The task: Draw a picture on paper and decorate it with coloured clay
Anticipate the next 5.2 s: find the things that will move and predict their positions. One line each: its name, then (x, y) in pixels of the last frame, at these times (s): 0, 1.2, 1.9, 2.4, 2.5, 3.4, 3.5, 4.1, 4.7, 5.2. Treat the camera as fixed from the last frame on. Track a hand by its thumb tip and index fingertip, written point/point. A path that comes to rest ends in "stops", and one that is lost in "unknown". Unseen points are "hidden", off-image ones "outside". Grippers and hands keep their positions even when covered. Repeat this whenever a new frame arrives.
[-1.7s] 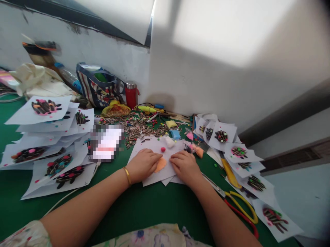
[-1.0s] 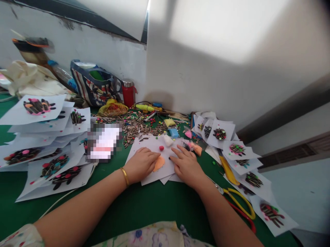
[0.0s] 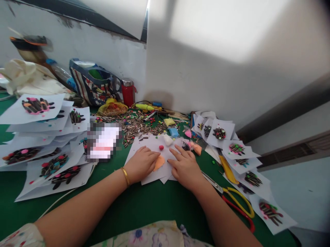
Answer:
pink plastic clay tool: hidden hidden (181, 163) (182, 157) (183, 157) (171, 159) (170, 158) (181, 158) (177, 152) (176, 152)
right hand: (173, 166)/(166, 161) (173, 163)/(169, 153) (188, 153)/(182, 151) (186, 162)/(186, 160) (188, 161)/(187, 159) (175, 161)/(175, 162) (174, 160)/(174, 161) (185, 160)/(186, 161) (181, 156)/(179, 154) (170, 162)/(168, 162)

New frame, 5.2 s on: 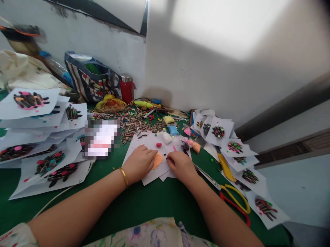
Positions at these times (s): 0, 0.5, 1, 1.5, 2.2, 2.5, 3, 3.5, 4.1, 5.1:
small black clay piece: (167, 158) (162, 163) (165, 162) stops
right hand: (169, 159)/(167, 160) (164, 164)/(164, 166) (169, 166)/(164, 162) (168, 172)/(161, 166) (173, 166)/(167, 159) (175, 163)/(169, 155) (171, 168)/(163, 161) (172, 169)/(165, 164) (171, 171)/(164, 162) (167, 155)/(166, 152)

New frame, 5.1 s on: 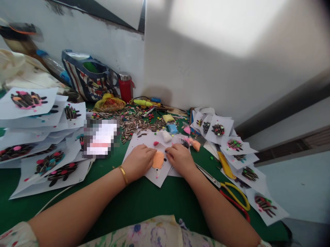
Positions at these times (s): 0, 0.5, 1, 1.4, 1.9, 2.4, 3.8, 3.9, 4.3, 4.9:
small black clay piece: (166, 151) (166, 157) (161, 165) (164, 165) (168, 164) stops
right hand: (167, 154)/(165, 151) (169, 159)/(165, 158) (165, 167)/(160, 166) (166, 170)/(161, 167) (174, 160)/(170, 153) (167, 164)/(168, 164) (172, 165)/(165, 160) (173, 163)/(166, 156) (175, 159)/(169, 152) (172, 164)/(164, 157)

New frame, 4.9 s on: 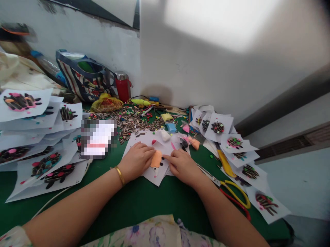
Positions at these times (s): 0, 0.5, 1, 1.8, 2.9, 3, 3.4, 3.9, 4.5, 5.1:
pink plastic clay tool: (173, 146) (173, 146) (173, 146) (173, 146) (175, 147) (175, 147) (173, 149) (169, 158) (166, 159) (165, 163)
left hand: (154, 158)/(158, 154) (155, 160)/(159, 155) (154, 158)/(158, 153) (153, 157)/(159, 150) (158, 161)/(162, 158) (158, 162)/(161, 158) (158, 163)/(162, 157) (158, 166)/(164, 161) (158, 168)/(164, 163) (158, 165)/(164, 159)
right hand: (170, 163)/(162, 156) (166, 161)/(160, 154) (166, 160)/(160, 151) (164, 161)/(159, 152) (176, 151)/(176, 150) (178, 150)/(177, 151) (177, 151)/(175, 151) (171, 158)/(167, 155) (169, 159)/(166, 160) (168, 164)/(167, 165)

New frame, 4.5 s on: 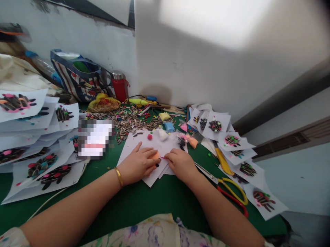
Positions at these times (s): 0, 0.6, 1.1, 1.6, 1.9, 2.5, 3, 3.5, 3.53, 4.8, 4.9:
pink plastic clay tool: (163, 158) (163, 162) (163, 162) (162, 163) (162, 165) (160, 167) (165, 158) (166, 159) stops
left hand: (156, 167)/(162, 162) (155, 165)/(161, 158) (156, 165)/(162, 160) (155, 166)/(162, 155) (156, 168)/(161, 153) (155, 164)/(161, 153) (155, 164)/(161, 159) (156, 166)/(162, 161) (156, 166)/(162, 162) (151, 158)/(158, 154) (151, 158)/(158, 154)
right hand: (167, 158)/(164, 159) (166, 163)/(164, 164) (166, 162)/(166, 164) (165, 163)/(165, 164) (164, 165)/(163, 166) (164, 168)/(163, 169) (170, 159)/(168, 159) (170, 159)/(168, 160) (170, 159)/(168, 159) (168, 161)/(165, 162) (168, 160)/(165, 161)

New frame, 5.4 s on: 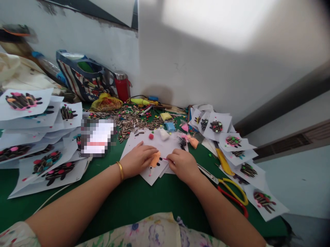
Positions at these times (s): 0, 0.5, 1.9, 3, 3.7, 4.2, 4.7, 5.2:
white paper with orange clay hedgehog: (154, 161) (154, 161) (154, 161) (152, 160) (150, 161) (144, 152) (144, 158) (144, 158)
pink plastic clay tool: (166, 159) (166, 161) (163, 165) hidden hidden (170, 152) (157, 163) (156, 166)
left hand: (152, 158)/(159, 153) (153, 157)/(160, 153) (152, 158)/(160, 153) (143, 147)/(144, 148) (143, 154)/(141, 154) (133, 150)/(133, 150) (139, 166)/(140, 162) (145, 173)/(146, 176)
right hand: (169, 159)/(167, 160) (170, 161)/(166, 162) (166, 164)/(165, 166) (165, 169)/(161, 153) (167, 160)/(166, 151) (176, 154)/(175, 154) (161, 164)/(159, 165) (161, 166)/(160, 167)

